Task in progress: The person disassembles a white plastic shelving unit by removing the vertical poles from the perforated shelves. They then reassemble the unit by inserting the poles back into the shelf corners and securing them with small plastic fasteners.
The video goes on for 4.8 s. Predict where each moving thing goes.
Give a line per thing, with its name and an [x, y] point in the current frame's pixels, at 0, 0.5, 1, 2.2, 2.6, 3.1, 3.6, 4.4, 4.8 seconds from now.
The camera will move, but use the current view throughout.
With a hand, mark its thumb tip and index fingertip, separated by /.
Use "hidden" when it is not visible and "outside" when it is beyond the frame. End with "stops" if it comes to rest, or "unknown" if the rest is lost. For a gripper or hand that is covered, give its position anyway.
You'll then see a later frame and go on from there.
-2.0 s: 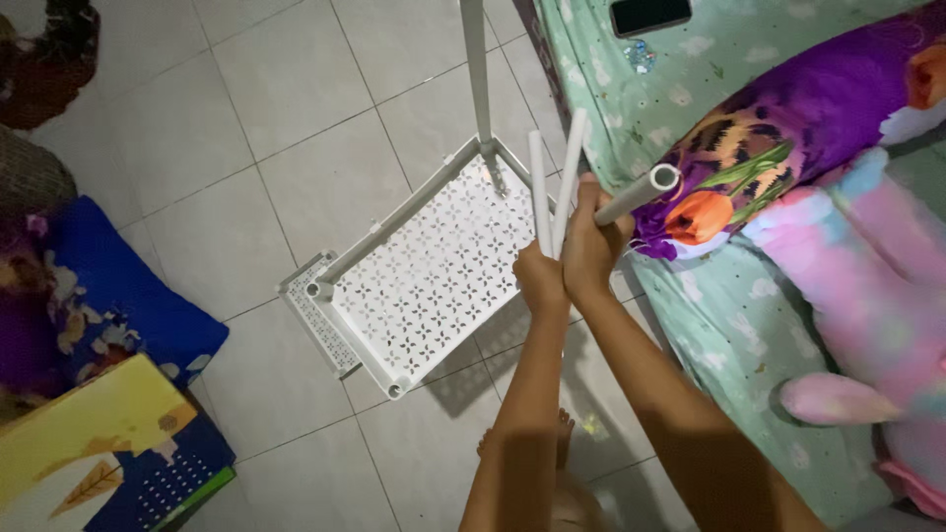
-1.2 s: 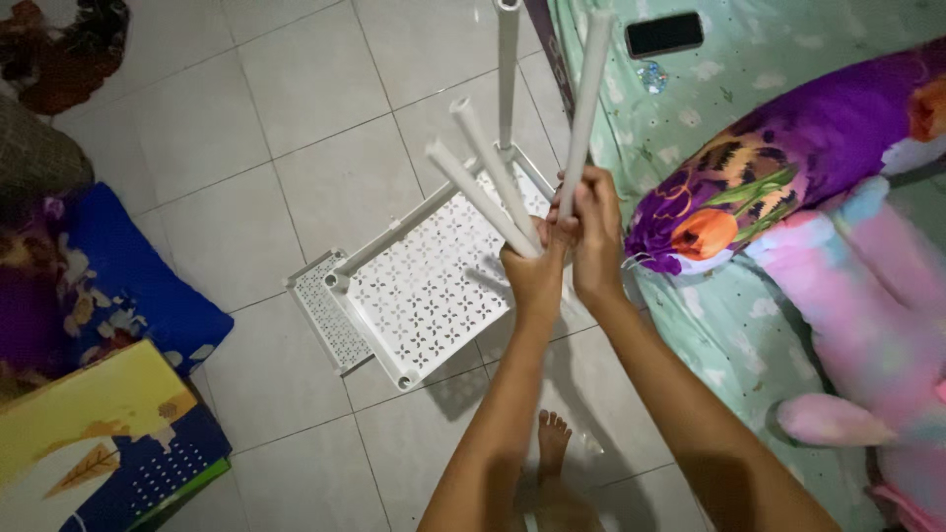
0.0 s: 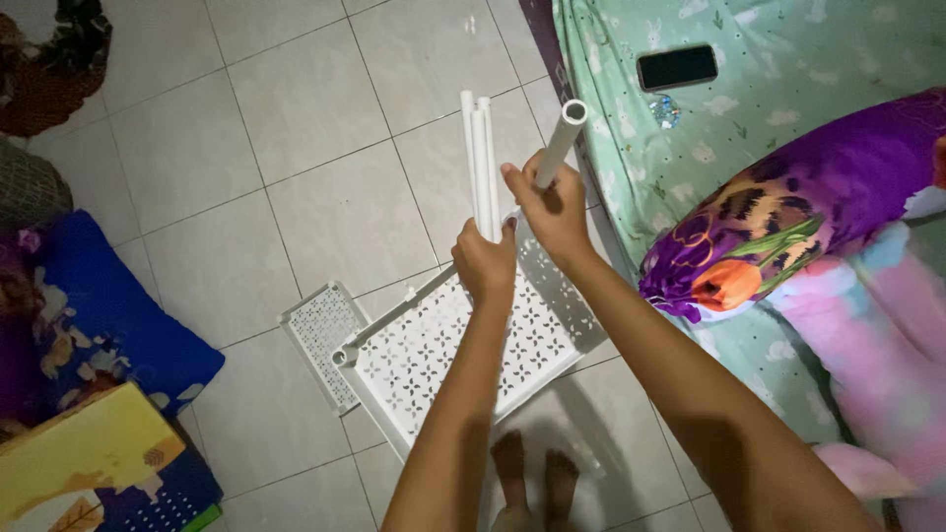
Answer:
white plastic pole: [548, 167] [542, 162] [547, 154] [561, 163] [558, 159] [552, 157] [557, 150] [572, 158] [577, 165]
large white perforated shelf: [470, 340] [477, 330] [481, 331] [487, 334] [481, 343] [488, 337] [484, 339] [500, 343] [492, 351]
right hand: [508, 172]/[529, 194] [504, 173]/[536, 206] [536, 140]/[538, 194] [510, 186]/[545, 210] [529, 153]/[535, 199] [504, 194]/[546, 203] [524, 149]/[548, 194] [525, 203]/[570, 201] [548, 161]/[555, 209]

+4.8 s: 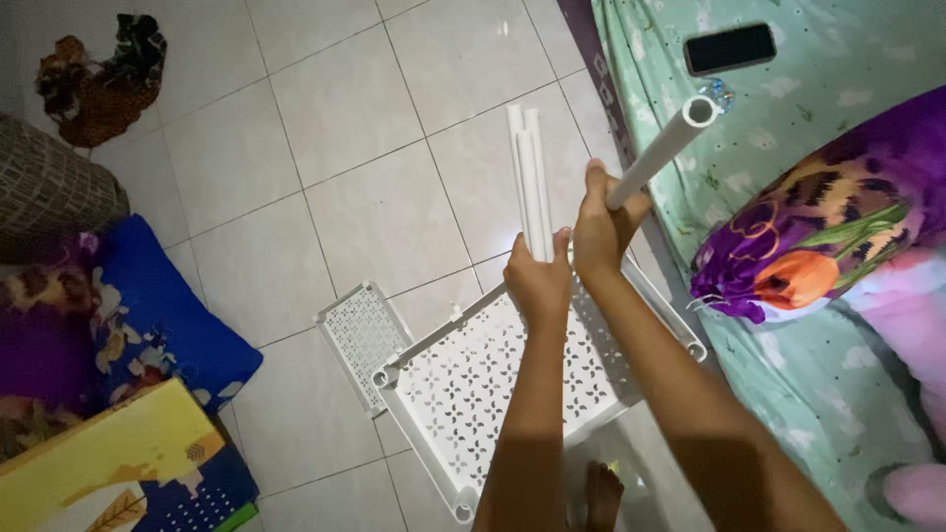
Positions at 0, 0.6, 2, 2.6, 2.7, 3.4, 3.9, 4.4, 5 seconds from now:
bundle of white plastic poles: [535, 219] [538, 221] [427, 299] [293, 388] [284, 399] [345, 369] [389, 336] [383, 331] [383, 331]
white plastic pole: [639, 174] [644, 183] [438, 309] hidden hidden hidden hidden hidden hidden
large white perforated shelf: [529, 364] [525, 361] [579, 300] stops
left hand: [569, 232]/[535, 241] [565, 232]/[540, 243] [447, 276]/[451, 270] [285, 377]/[303, 360] [284, 389]/[298, 375] [366, 364]/[366, 361] [408, 348]/[400, 342] [402, 349]/[390, 346] [375, 371]/[371, 349]
right hand: [597, 167]/[604, 219] [582, 188]/[593, 227] [455, 336]/[456, 295] [306, 455]/[316, 397] [297, 464]/[309, 406] [355, 408]/[363, 383] [412, 357]/[414, 341] [413, 349]/[430, 324] [391, 396]/[382, 361]

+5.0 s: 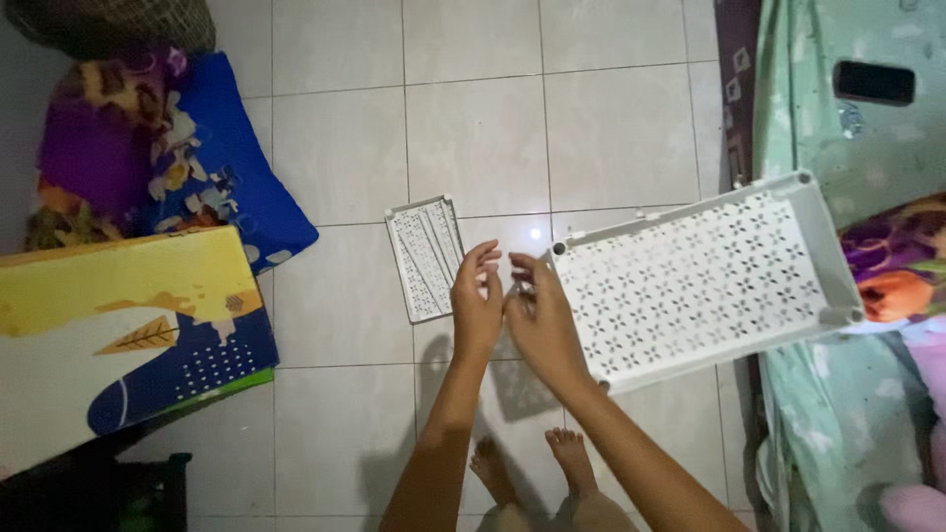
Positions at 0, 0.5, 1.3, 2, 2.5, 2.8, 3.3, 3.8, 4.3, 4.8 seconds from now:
large white perforated shelf: [695, 281] [709, 296] [700, 303] [696, 296] [680, 293] [676, 299] [672, 317] [663, 322] [684, 293] [684, 293]
small white plastic clips: hidden hidden hidden hidden hidden hidden hidden hidden [794, 187] [599, 227]
left hand: [494, 266]/[494, 243] [546, 268]/[548, 244] [550, 305]/[550, 269] [547, 284]/[545, 282] [617, 259]/[611, 228] [603, 249]/[608, 246] [615, 265]/[618, 262] [690, 234]/[698, 227] [704, 204]/[701, 188] [553, 204]/[589, 176]
right hand: [513, 294]/[516, 255] [552, 281]/[556, 245] [582, 283]/[561, 271] [581, 252]/[574, 244] [660, 255]/[644, 223] [638, 252]/[631, 242] [778, 195]/[771, 183] [744, 211]/[732, 200] [775, 194]/[776, 179] [640, 223]/[619, 199]

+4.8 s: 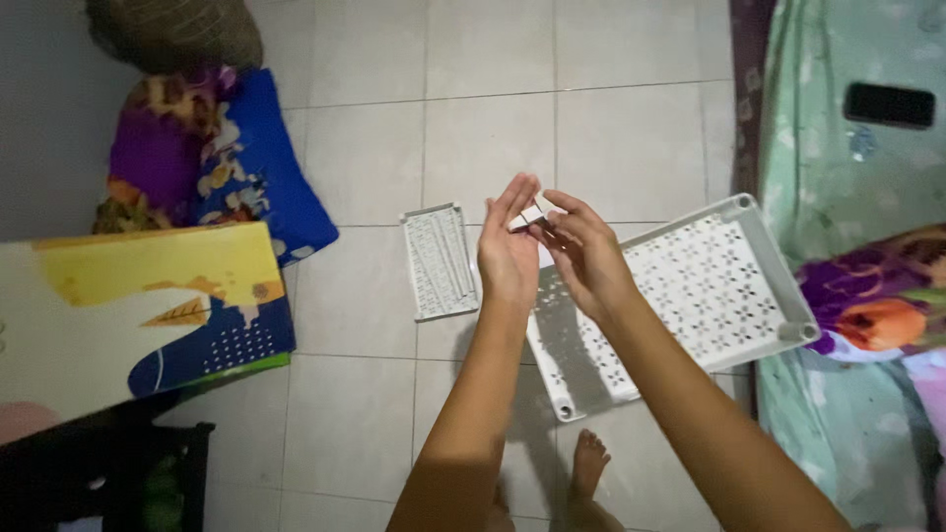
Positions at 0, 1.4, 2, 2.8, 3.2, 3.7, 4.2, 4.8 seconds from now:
large white perforated shelf: [673, 306] [673, 306] [673, 306] [673, 306] [654, 287] [651, 272] [634, 279] [618, 281]
small white plastic clips: [528, 216] [408, 266] [415, 244] hidden hidden hidden hidden hidden
left hand: [489, 196]/[524, 174] [374, 272]/[399, 257] [377, 256]/[407, 252] [481, 278]/[484, 249] [506, 281]/[505, 266] [502, 279]/[509, 276] [500, 267]/[508, 268] [522, 372]/[514, 336]
right hand: [557, 212]/[545, 193] [423, 261]/[414, 259] [443, 251]/[441, 251] [478, 275]/[468, 255] [507, 273]/[488, 263] [508, 269]/[496, 268] [506, 267]/[493, 266] [507, 391]/[486, 340]

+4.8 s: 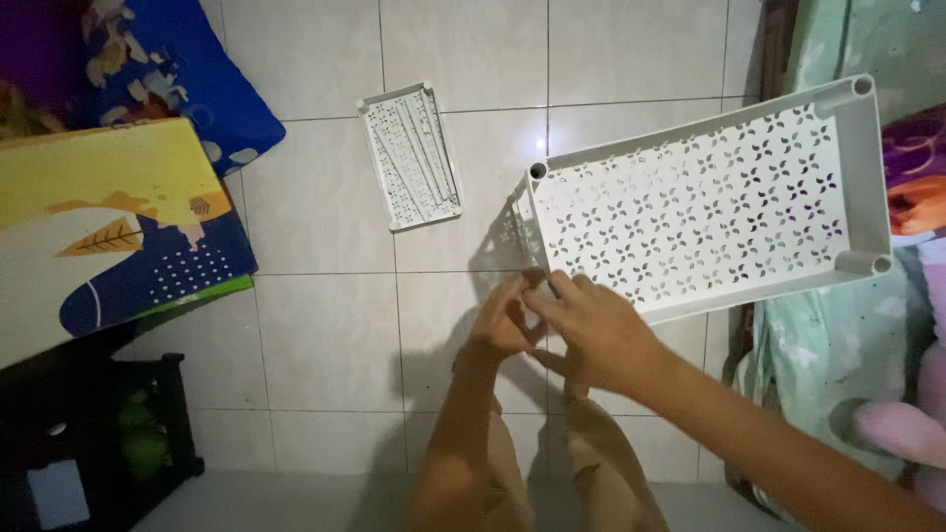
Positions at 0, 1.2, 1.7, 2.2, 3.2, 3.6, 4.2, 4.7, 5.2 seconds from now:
large white perforated shelf: [701, 204] [656, 72] [677, 75] [688, 88] [644, 104] [638, 110] [647, 73] [647, 63] [632, 59]
left hand: [560, 319]/[551, 276] [511, 183]/[525, 176] [542, 200]/[532, 189] [548, 205]/[540, 198] [490, 180]/[454, 153] [676, 234]/[650, 208] [685, 246]/[679, 237] [670, 235]/[676, 223] [676, 232]/[667, 221]
right hand: [547, 348]/[520, 286] [522, 207]/[511, 191] [516, 217]/[516, 195] [525, 221]/[520, 199] [744, 239]/[737, 196] [763, 242]/[752, 235] [727, 255]/[719, 245] [715, 242]/[703, 228] [691, 244]/[684, 233]

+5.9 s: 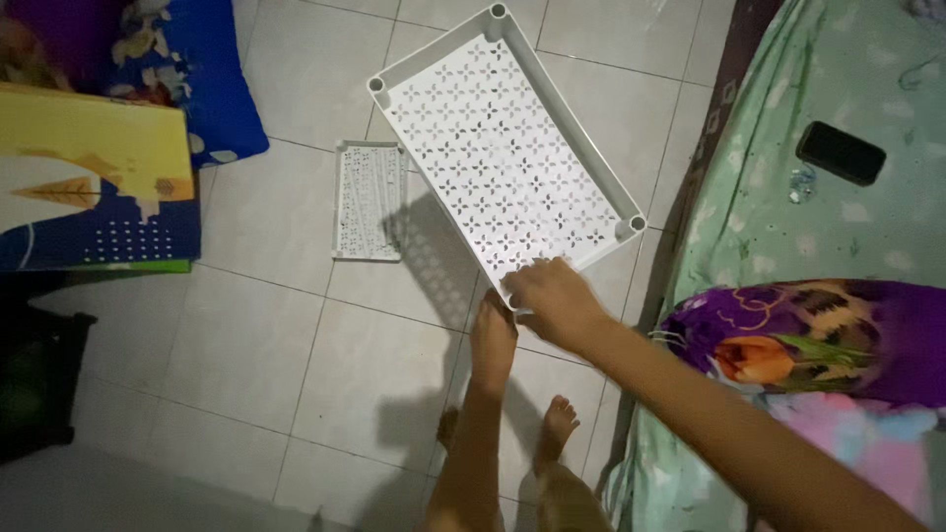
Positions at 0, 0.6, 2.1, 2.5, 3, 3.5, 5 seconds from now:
large white perforated shelf: [503, 160] [494, 143] [538, 156] [537, 141] [542, 157] [541, 167] [575, 200]
left hand: [507, 308]/[501, 298] [457, 281]/[425, 259] [506, 298]/[507, 287] [506, 289]/[506, 282] [459, 285]/[458, 264] [474, 243]/[415, 211] [438, 226]/[422, 180]
right hand: [523, 314]/[517, 292] [570, 282]/[565, 265] [504, 308]/[493, 292] [489, 305]/[485, 291] [493, 308]/[498, 287] [662, 124]/[673, 52] [708, 228]/[704, 240]

